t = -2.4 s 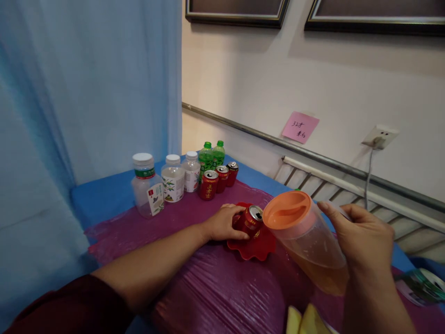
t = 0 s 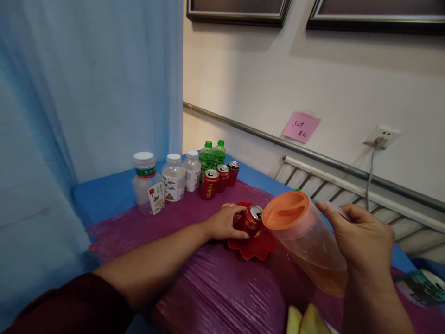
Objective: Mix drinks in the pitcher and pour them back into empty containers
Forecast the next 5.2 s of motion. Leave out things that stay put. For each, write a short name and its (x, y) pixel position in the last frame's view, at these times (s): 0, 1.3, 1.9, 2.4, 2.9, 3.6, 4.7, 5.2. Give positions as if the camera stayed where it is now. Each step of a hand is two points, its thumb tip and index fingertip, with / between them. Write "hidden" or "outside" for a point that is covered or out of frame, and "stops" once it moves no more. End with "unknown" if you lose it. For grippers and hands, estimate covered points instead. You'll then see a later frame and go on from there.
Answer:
clear pitcher with orange lid: (308, 242) (306, 226) (314, 229) (321, 233) (322, 229) stops
red drink can: (252, 222) (250, 219) (250, 219) (249, 216) (251, 213) (286, 230) (442, 300) outside
left hand: (249, 241)/(252, 213) (248, 237)/(250, 205) (249, 236)/(252, 206) (250, 230)/(251, 205) (252, 230)/(250, 202) (251, 225)/(253, 198) (249, 214)/(250, 202) (246, 218)/(251, 210)
right hand: (318, 201)/(330, 218) (343, 204)/(342, 218) (357, 211)/(353, 219) (369, 212)/(369, 216) (260, 215)/(273, 195) (277, 233)/(292, 215) (434, 282)/outside (314, 293)/(321, 269)

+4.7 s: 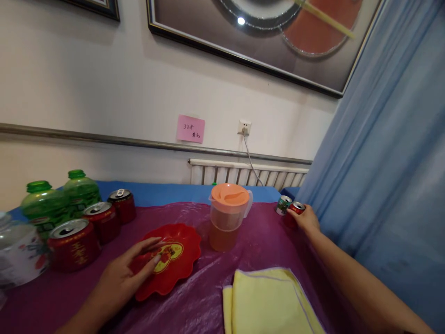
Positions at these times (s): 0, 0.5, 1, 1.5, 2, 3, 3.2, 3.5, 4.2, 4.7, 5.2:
clear pitcher with orange lid: (227, 216) (227, 216) (227, 216) (227, 216) (227, 216) (227, 216) (227, 216) (227, 216) (230, 222) (218, 207) (208, 223)
red drink can: (74, 246) (74, 246) (55, 265) (91, 230) (176, 263) (168, 264) (166, 266) (161, 256) (157, 251) (157, 253) (156, 257)
left hand: (158, 258)/(159, 241) (154, 267)/(160, 252) unknown
right hand: (288, 208)/(300, 207) (229, 286)/(223, 264) (15, 282)/(57, 244) (77, 249)/(84, 219) (177, 265)/(178, 233) (165, 279)/(178, 237) (165, 280)/(176, 241) (194, 250)/(199, 223) (253, 198)/(249, 209) (241, 169)/(246, 185) (223, 182)/(230, 196)

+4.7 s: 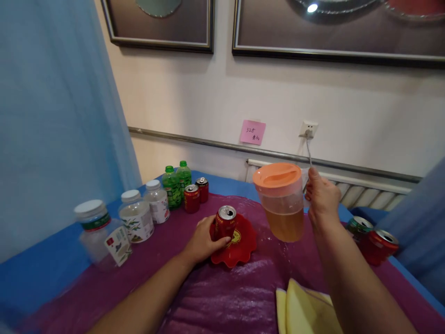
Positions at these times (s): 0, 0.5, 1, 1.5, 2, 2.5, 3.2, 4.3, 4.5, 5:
clear pitcher with orange lid: (282, 201) (271, 213) (278, 221) (274, 225) stops
red drink can: (225, 225) (224, 227) (228, 230) (230, 232) stops
left hand: (229, 238)/(224, 219) (229, 242)/(224, 222) (232, 248)/(226, 227) (233, 252)/(227, 231) stops
right hand: (311, 169)/(312, 186) (289, 179)/(293, 194) (287, 183)/(294, 195) (280, 186)/(292, 202) (278, 188)/(291, 203) stops

